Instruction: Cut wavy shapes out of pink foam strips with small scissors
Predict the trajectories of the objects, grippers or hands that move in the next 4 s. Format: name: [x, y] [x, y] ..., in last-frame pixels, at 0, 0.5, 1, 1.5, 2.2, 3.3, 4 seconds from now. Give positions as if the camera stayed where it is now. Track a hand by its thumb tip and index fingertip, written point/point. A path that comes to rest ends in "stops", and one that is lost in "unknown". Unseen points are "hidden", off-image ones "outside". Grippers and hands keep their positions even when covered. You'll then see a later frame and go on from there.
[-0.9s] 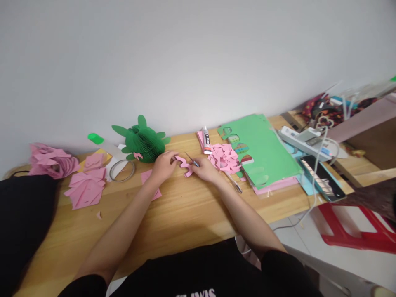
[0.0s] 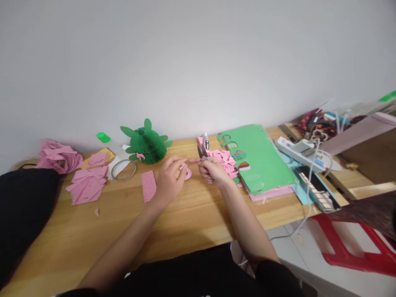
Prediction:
small scissors: [204, 155] [224, 151] [240, 147] [245, 149] [246, 163] [199, 173] [191, 177]
pink foam offcuts: hidden [216, 162] [220, 158] [215, 164] [201, 182] stops
pink foam strip: hidden hidden hidden hidden hidden [150, 194] [161, 199]
left hand: [185, 166]/[189, 162] [211, 155]/[214, 157] [220, 149]/[218, 143] [233, 156]/[232, 149] [23, 195]/[126, 146] [156, 193]/[150, 177] [143, 184]/[149, 185]
right hand: [196, 162]/[191, 164] [217, 160]/[217, 159] [232, 155]/[224, 152] [235, 151]/[227, 153] [239, 170]/[214, 137] [190, 178]/[176, 176] [180, 180]/[175, 180]

